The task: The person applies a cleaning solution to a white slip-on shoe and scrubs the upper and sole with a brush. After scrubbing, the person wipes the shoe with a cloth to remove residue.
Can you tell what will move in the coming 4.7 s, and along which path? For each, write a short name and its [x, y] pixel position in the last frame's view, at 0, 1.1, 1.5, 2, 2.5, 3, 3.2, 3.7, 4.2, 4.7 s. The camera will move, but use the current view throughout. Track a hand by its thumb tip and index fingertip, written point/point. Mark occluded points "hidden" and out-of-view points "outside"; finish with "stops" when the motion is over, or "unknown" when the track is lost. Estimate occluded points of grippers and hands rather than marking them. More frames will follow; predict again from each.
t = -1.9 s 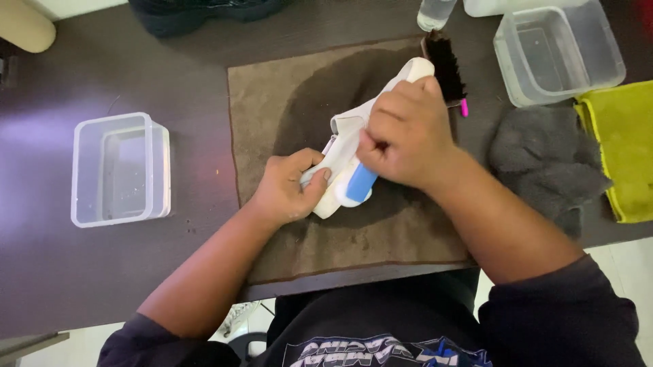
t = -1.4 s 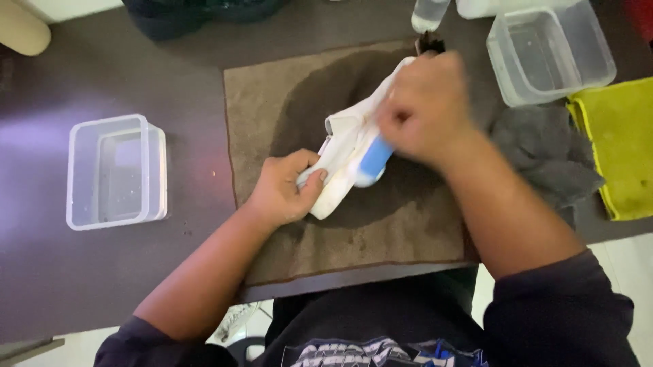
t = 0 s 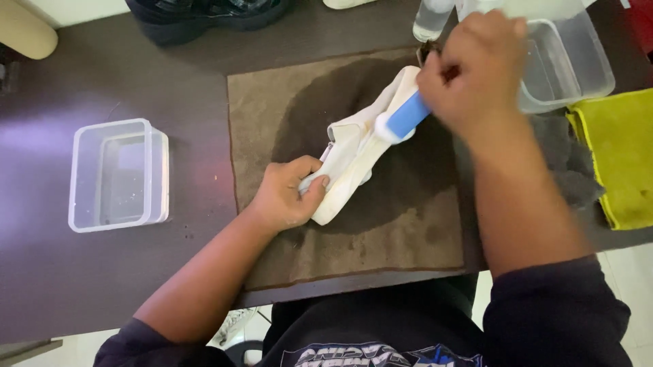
white slip-on shoe: [359, 146] [347, 146] [345, 145] [350, 145] [358, 144] [362, 141] stops
blue and red scrub brush: [412, 110] [359, 169] [350, 188] [374, 157] [402, 143] [438, 199] [434, 191] [443, 152] [427, 169] [415, 159]
gray cloth: [563, 163] [563, 163] [563, 163] [563, 163] [563, 163] [563, 163] [563, 163] [563, 163] [563, 163] [539, 150]
left hand: [321, 179]/[318, 180] [320, 179]/[319, 178] [318, 175]/[323, 178] [319, 178]/[319, 179] [322, 181]/[322, 178] [317, 174]/[317, 176] [314, 172]/[316, 174] stops
right hand: [426, 70]/[444, 81] [375, 117]/[382, 129] [356, 134]/[376, 150] [387, 109]/[407, 123] [421, 88]/[434, 107] [454, 150]/[466, 183] [479, 185]/[467, 191] [455, 173]/[463, 166] [425, 196]/[434, 175] [508, 170]/[543, 135]

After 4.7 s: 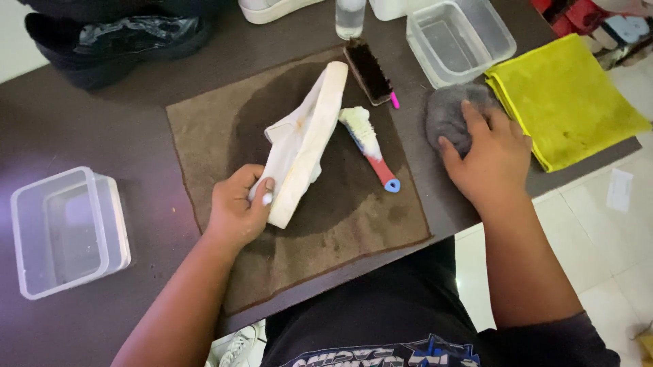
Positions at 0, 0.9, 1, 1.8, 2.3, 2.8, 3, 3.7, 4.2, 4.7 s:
white slip-on shoe: [305, 142] [292, 162] [291, 162] [304, 136] [301, 139] [289, 158] [282, 147] [296, 135] [283, 142] [301, 134]
gray cloth: [461, 117] [300, 118] [299, 120] [268, 202] [274, 229] [305, 132] [289, 153] [298, 205] [292, 153] [278, 202]
left hand: [266, 183]/[270, 185] [267, 183]/[270, 185] [267, 182]/[270, 185] [252, 176]/[272, 181] stops
right hand: [444, 141]/[465, 104] [307, 111]/[310, 76] [307, 117]/[311, 84] [281, 210]/[281, 189] [284, 226]/[278, 205] [322, 119]/[322, 90] [300, 161]/[302, 139] [312, 164]/[310, 147] [300, 166]/[304, 146] [290, 218]/[285, 195]

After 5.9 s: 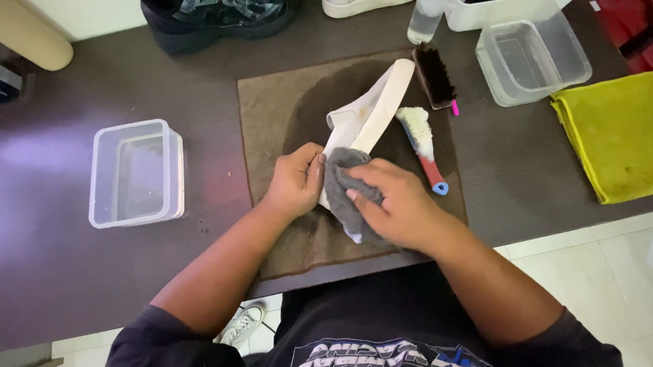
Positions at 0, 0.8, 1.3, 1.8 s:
gray cloth: [349, 191] [348, 180] [348, 200] [351, 163]
right hand: [350, 193]/[348, 172] [346, 185]/[349, 166] [351, 194]/[350, 174] [354, 172]/[352, 149]

